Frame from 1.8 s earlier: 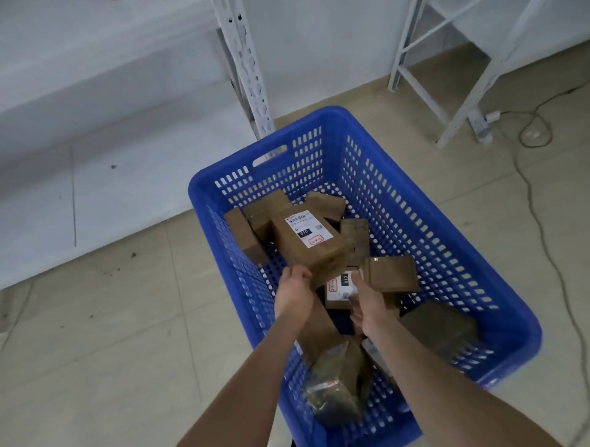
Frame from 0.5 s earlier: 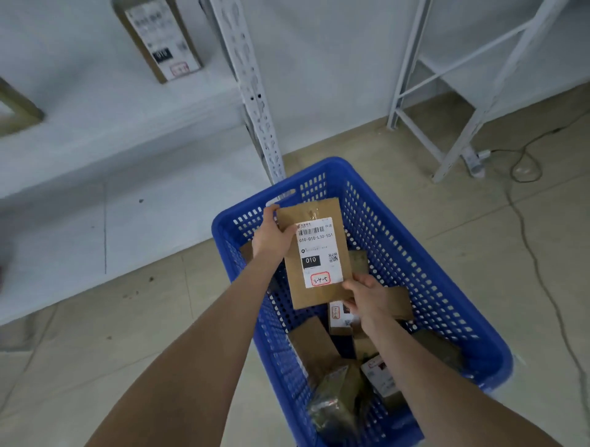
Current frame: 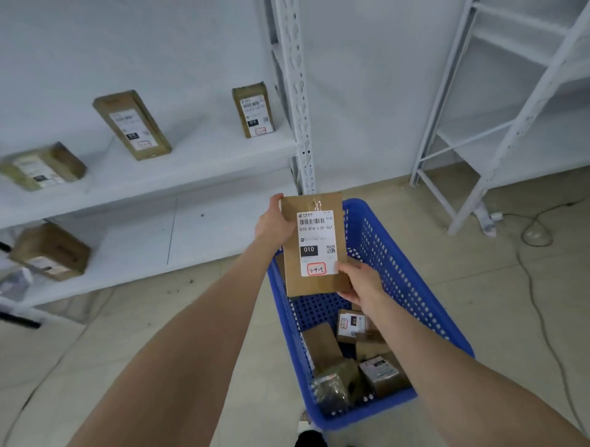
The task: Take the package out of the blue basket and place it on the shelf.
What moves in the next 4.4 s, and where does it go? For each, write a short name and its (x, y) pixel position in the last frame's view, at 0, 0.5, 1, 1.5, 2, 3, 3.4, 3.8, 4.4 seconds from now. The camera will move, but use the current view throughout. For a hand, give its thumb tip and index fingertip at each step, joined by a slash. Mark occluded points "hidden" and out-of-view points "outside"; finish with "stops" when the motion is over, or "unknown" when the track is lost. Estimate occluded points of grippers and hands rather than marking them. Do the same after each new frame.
large brown cardboard box with 010 label: (315, 244) (269, 259) (174, 275) (152, 262) (167, 241) (173, 235) (167, 233) (167, 228) (166, 223)
left hand: (294, 220)/(282, 194) (238, 248)/(219, 214) (119, 264)/(109, 232) (105, 248)/(100, 226) (138, 229)/(131, 219) (151, 243)/(142, 235) (145, 249)/(146, 231) (147, 243)/(147, 225) (149, 239)/(147, 221)
right hand: (333, 264)/(342, 264) (284, 281)/(294, 282) (169, 299)/(181, 300) (149, 275)/(154, 274) (168, 253)/(176, 249) (175, 252)/(189, 244) (167, 246)/(165, 229) (169, 240)/(165, 223) (168, 235)/(165, 217)

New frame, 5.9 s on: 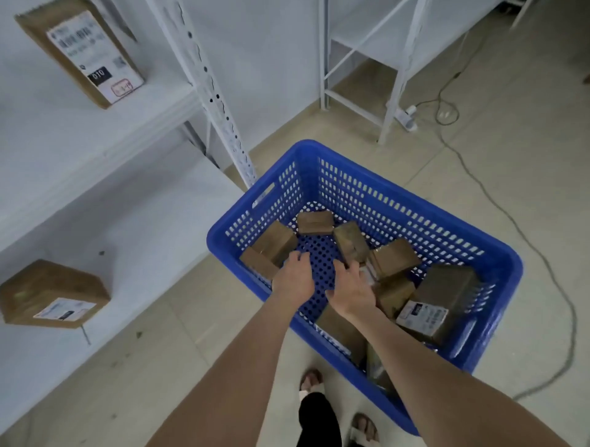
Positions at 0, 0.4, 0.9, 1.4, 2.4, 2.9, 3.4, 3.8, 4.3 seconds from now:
flat brown cardboard box with 060 label: (259, 264) (267, 265) (273, 257) (316, 229) outside outside outside outside outside
left hand: (307, 275)/(305, 251) (259, 246)/(256, 237) (265, 237)/(264, 236) (278, 243)/(271, 242) (231, 360)/(170, 294) outside/(52, 400) outside outside unknown
right hand: (325, 286)/(336, 256) (275, 277)/(280, 253) (286, 272)/(288, 260) (335, 250)/(335, 251) (288, 296)/(301, 278) (178, 392)/(202, 369) outside outside outside

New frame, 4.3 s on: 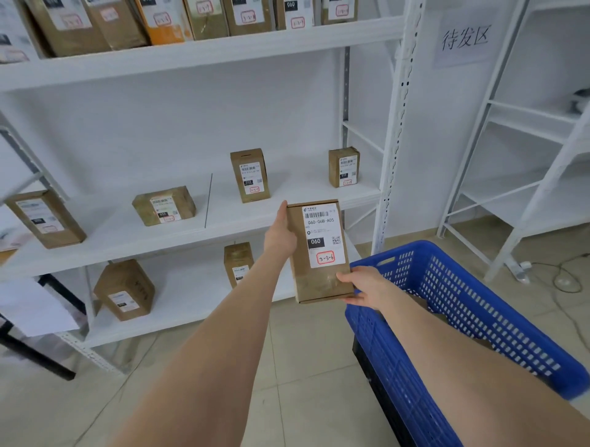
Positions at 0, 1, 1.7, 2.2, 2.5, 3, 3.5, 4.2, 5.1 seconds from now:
flat brown cardboard box with 060 label: (319, 252) (286, 187) (225, 193) (221, 196) (220, 194) (221, 195) (220, 190) (220, 187) (213, 184)
left hand: (286, 233)/(282, 199) (274, 162)/(266, 147) (202, 173)/(204, 163) (197, 178)/(196, 170) (200, 178)/(201, 163) (205, 182)/(204, 164) (206, 179)/(205, 161) (206, 175)/(205, 159) (234, 173)/(240, 159)
right hand: (333, 278)/(338, 275) (302, 201)/(305, 197) (233, 199)/(234, 194) (226, 199)/(230, 195) (226, 179)/(229, 163) (224, 175)/(217, 164) (222, 169)/(218, 161) (220, 170)/(218, 161) (257, 178)/(254, 160)

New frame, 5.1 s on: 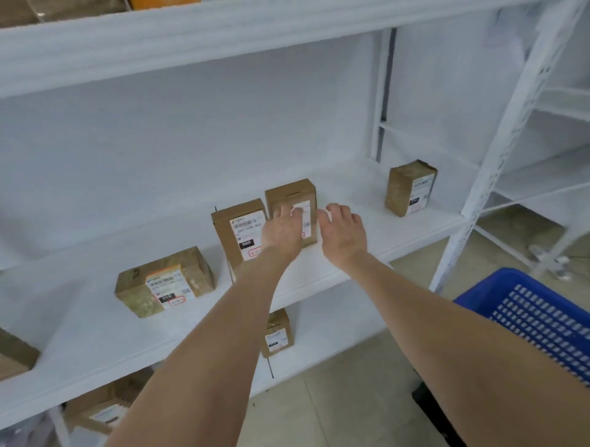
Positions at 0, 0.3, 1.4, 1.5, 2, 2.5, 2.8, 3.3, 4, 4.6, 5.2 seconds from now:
left hand: (291, 232)/(296, 206) (400, 267)/(404, 241) outside outside/(585, 404) outside (583, 368)/(562, 373) outside outside outside outside outside
right hand: (330, 237)/(319, 207) (445, 279)/(440, 244) outside outside outside outside outside outside outside outside outside

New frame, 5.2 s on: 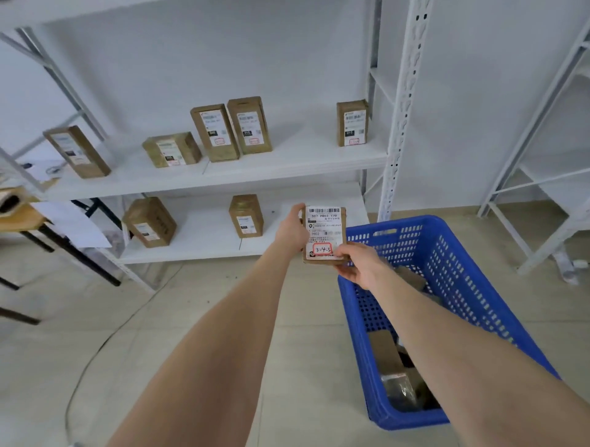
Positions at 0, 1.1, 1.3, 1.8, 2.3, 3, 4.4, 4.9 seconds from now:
small brown box with white label: (324, 235) (185, 221) (186, 221) (191, 231) (198, 237) (200, 235) (205, 231) (205, 231)
left hand: (307, 232)/(304, 205) (165, 216)/(168, 203) (167, 214)/(170, 204) (173, 224)/(173, 220) (179, 235)/(181, 232) (182, 241)/(188, 229) (183, 238)/(190, 226) (205, 236)/(219, 228)
right hand: (332, 256)/(333, 248) (183, 231)/(189, 223) (183, 230)/(192, 224) (190, 240)/(196, 236) (197, 247)/(194, 239) (196, 244)/(198, 231) (199, 240)/(204, 227) (218, 242)/(230, 232)

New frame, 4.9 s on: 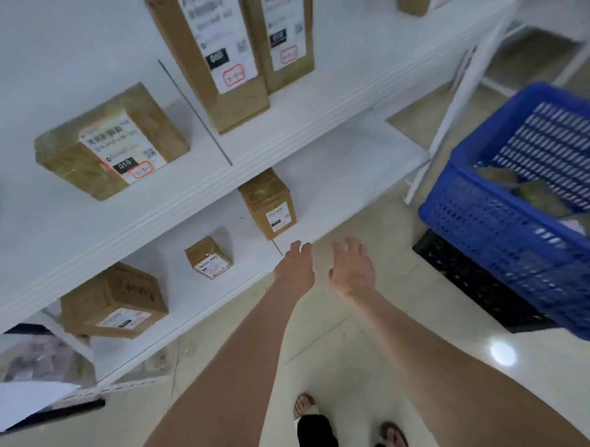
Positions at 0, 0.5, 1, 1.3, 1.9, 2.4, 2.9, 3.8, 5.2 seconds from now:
narrow box wrapped in yellowish tape: hidden (548, 199) (548, 199) (548, 199) (548, 199) (534, 202) (575, 151) outside outside
left hand: (302, 268)/(306, 242) (562, 246)/(560, 217) outside outside (575, 207)/(550, 203) (566, 208)/(562, 210) outside outside outside
right hand: (334, 265)/(335, 237) outside outside outside (589, 203)/(580, 193) (571, 200)/(570, 205) outside outside outside

